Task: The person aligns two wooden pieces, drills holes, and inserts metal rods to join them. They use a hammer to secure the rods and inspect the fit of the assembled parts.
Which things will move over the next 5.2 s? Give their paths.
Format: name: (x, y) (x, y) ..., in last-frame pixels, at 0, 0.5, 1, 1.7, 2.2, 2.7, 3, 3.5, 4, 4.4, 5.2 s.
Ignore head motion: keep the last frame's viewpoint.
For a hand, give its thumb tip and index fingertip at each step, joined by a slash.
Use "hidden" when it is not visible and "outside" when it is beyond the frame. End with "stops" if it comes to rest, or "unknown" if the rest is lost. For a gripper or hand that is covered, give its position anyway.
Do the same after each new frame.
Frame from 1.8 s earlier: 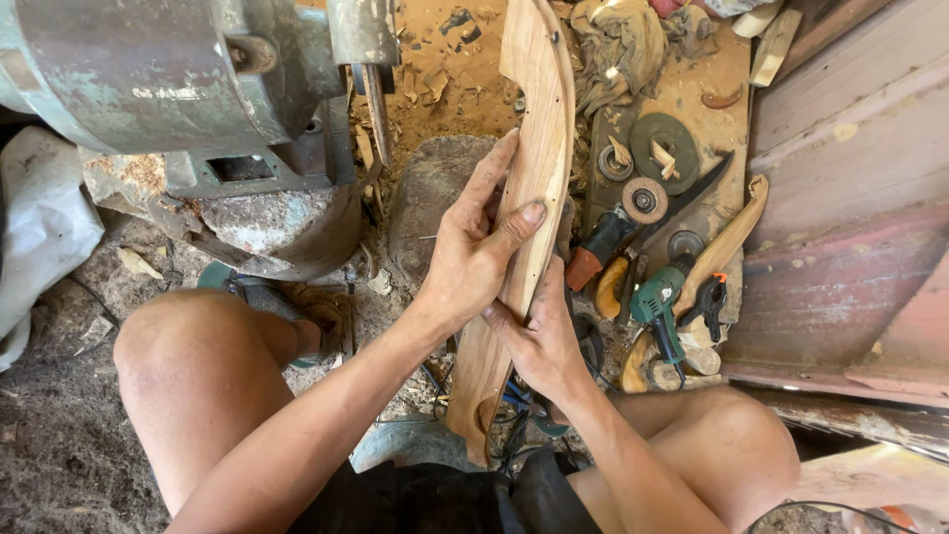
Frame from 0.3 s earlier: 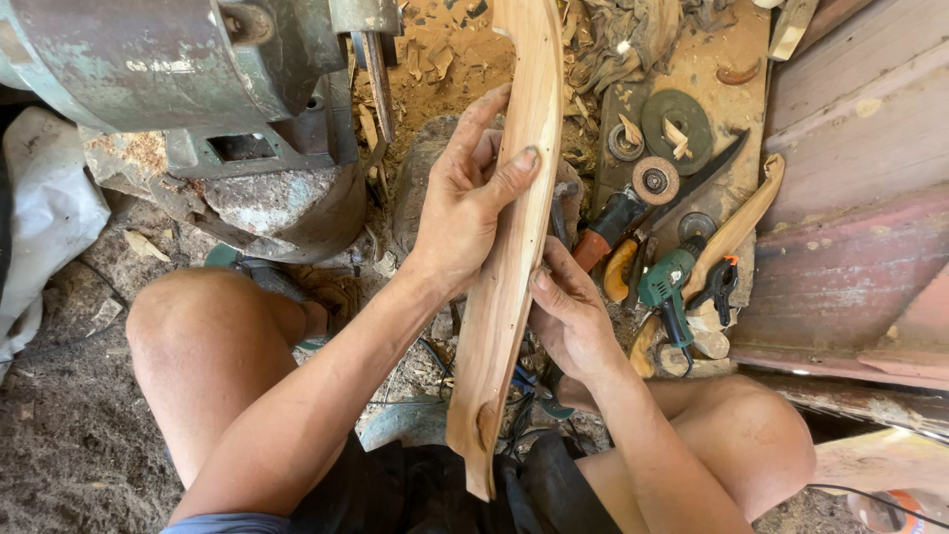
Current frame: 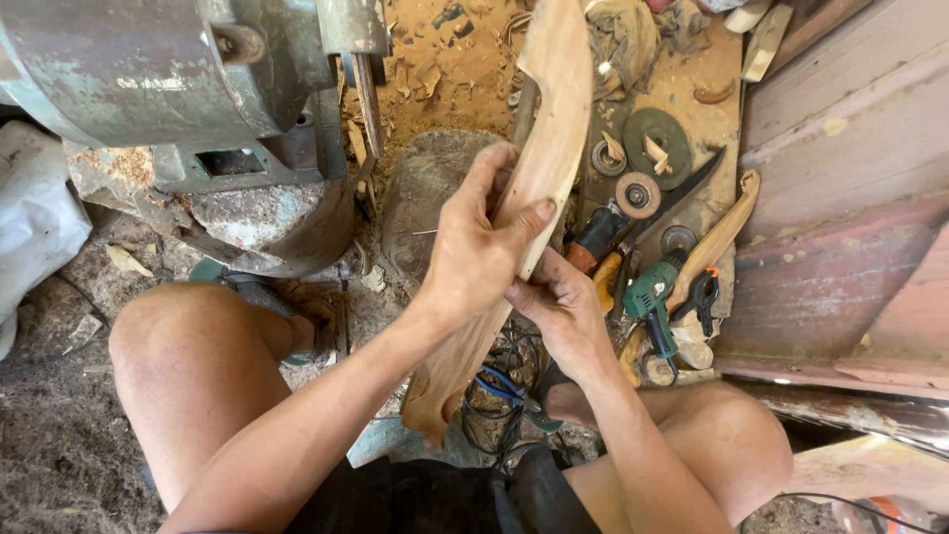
pair of curved wooden sheath halves: (519, 225) (525, 229) (532, 244) (429, 269) (433, 258) (424, 308) (411, 324) (411, 322) (405, 324) (402, 321) (447, 230)
green electric drill: (649, 291) (649, 291) (649, 291) (649, 291) (643, 289) (654, 287) (678, 274) (578, 316) (533, 321) (531, 321) (611, 272)
left hand: (550, 203)/(524, 150) (551, 223)/(525, 167) (538, 249)/(525, 211) (432, 223)/(443, 235) (435, 225)/(437, 233) (447, 282)/(438, 271) (449, 286)/(442, 280) (445, 289)/(442, 280) (444, 288)/(441, 282) (445, 290)/(440, 278) (435, 179)/(431, 185)
right hand: (511, 287)/(506, 262) (510, 291)/(508, 262) (513, 290)/(512, 259) (547, 323)/(553, 313) (633, 321)/(659, 307) (643, 321)/(685, 285) (664, 301)/(679, 287) (572, 359)/(574, 329) (529, 364)/(532, 345) (525, 363)/(528, 352) (588, 312)/(600, 283)

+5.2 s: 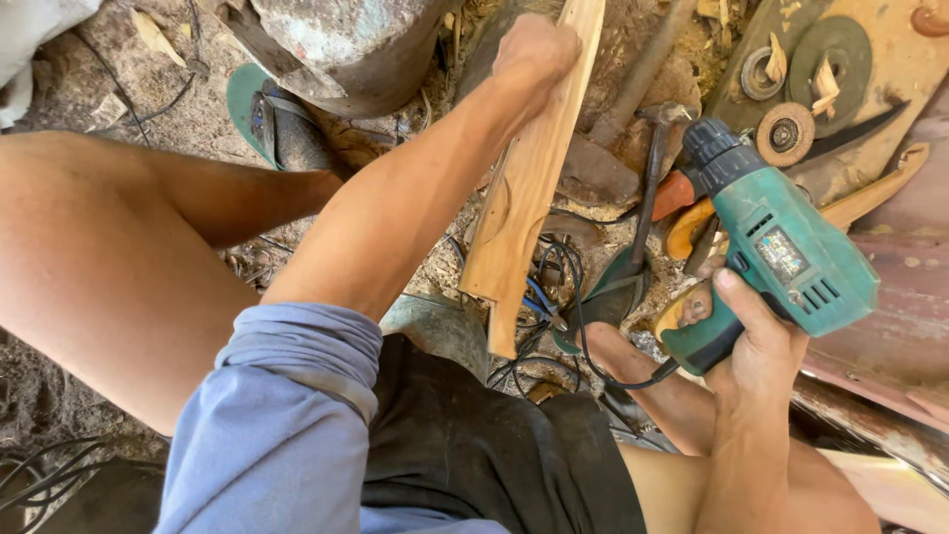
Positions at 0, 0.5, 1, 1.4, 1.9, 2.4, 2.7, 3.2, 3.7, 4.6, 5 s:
pair of curved wooden sheath halves: (552, 111) (556, 95) (553, 116) (482, 196) stops
green electric drill: (783, 237) (769, 247) (771, 256) (657, 270) (643, 258) (644, 260) (646, 262) (646, 261) stops
left hand: (567, 37)/(553, 44) (556, 23)/(564, 43) (597, 65)/(595, 50) (534, 182)/(529, 174) (535, 184)/(532, 170) (533, 182)/(531, 166) (536, 183)/(533, 167) (535, 182)/(534, 163) (521, 186)/(535, 161) (529, 184)/(532, 163) (530, 186)/(535, 165)
right hand: (720, 275)/(747, 243) (707, 279)/(726, 252) (698, 292)/(720, 261) (616, 310)/(633, 277) (606, 302)/(617, 284) (607, 303)/(617, 283) (608, 303)/(618, 279) (608, 304)/(622, 277) (609, 299)/(621, 282) (602, 292)/(611, 280) (602, 294)/(614, 275)

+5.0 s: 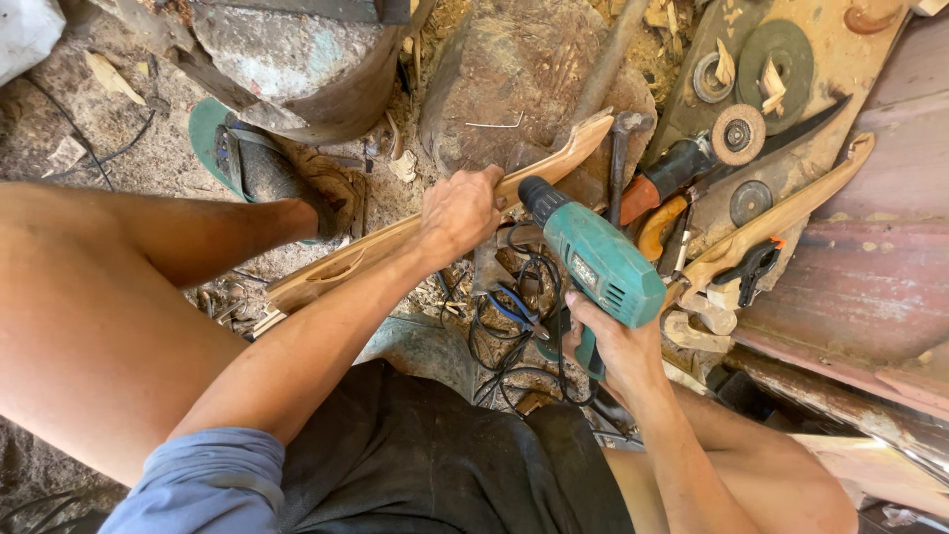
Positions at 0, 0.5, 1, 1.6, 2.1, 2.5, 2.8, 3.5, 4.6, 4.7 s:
pair of curved wooden sheath halves: (445, 218) (445, 215) (503, 184) (480, 165) (518, 166) (527, 88) (506, 32) (583, 128) (624, 201) (622, 200)
green electric drill: (598, 260) (608, 261) (817, 246) (743, 224) (753, 233) stops
thin metal rod: (491, 125) (491, 125) (491, 125) (491, 125) (491, 125) (522, 129) (552, 133) (672, 150) (687, 187) (682, 190)
left hand: (493, 198)/(496, 177) (495, 195)/(493, 179) (527, 169)/(524, 153) (495, 156)/(492, 149) (530, 167)/(532, 153) (521, 114)/(527, 80) (500, 54)/outside (616, 67)/(616, 52) (651, 208)/(658, 134) (636, 212)/(651, 144)
right hand: (569, 298)/(580, 279) (575, 303)/(586, 278) (746, 286)/(815, 249) (701, 263)/(760, 230) (612, 144)/(617, 127) (463, 119)/(459, 116) (488, 123)/(485, 103) (718, 172)/(697, 156) (705, 180)/(710, 182) (700, 185)/(711, 186)

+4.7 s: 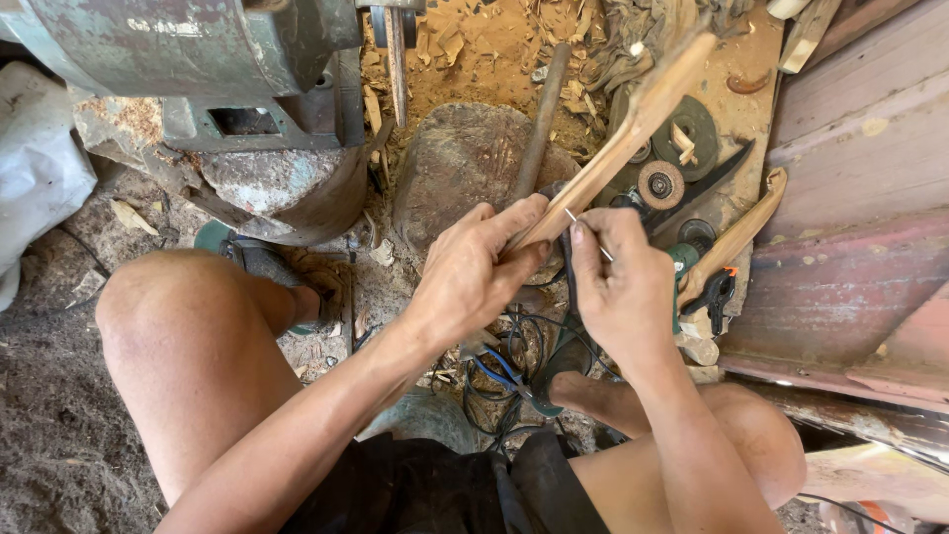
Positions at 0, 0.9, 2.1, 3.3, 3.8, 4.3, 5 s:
pair of curved wooden sheath halves: (526, 249) (513, 299) (511, 315) (568, 273) (564, 279) (548, 270) (508, 190)
thin metal rod: (589, 234) (551, 263) hidden hidden (612, 269) (572, 264) (480, 210)
left hand: (538, 256)/(539, 206) (512, 296)/(534, 257) (518, 318)/(527, 290) (570, 335)/(558, 240) (558, 340)/(575, 248) (560, 307)/(553, 247) (394, 188)/(417, 175)
right hand: (578, 229)/(587, 228) (553, 272)/(571, 291) (559, 291)/(569, 325) (639, 259)/(628, 291) (616, 277)/(612, 290) (576, 271)/(558, 272) (500, 361)/(518, 359)

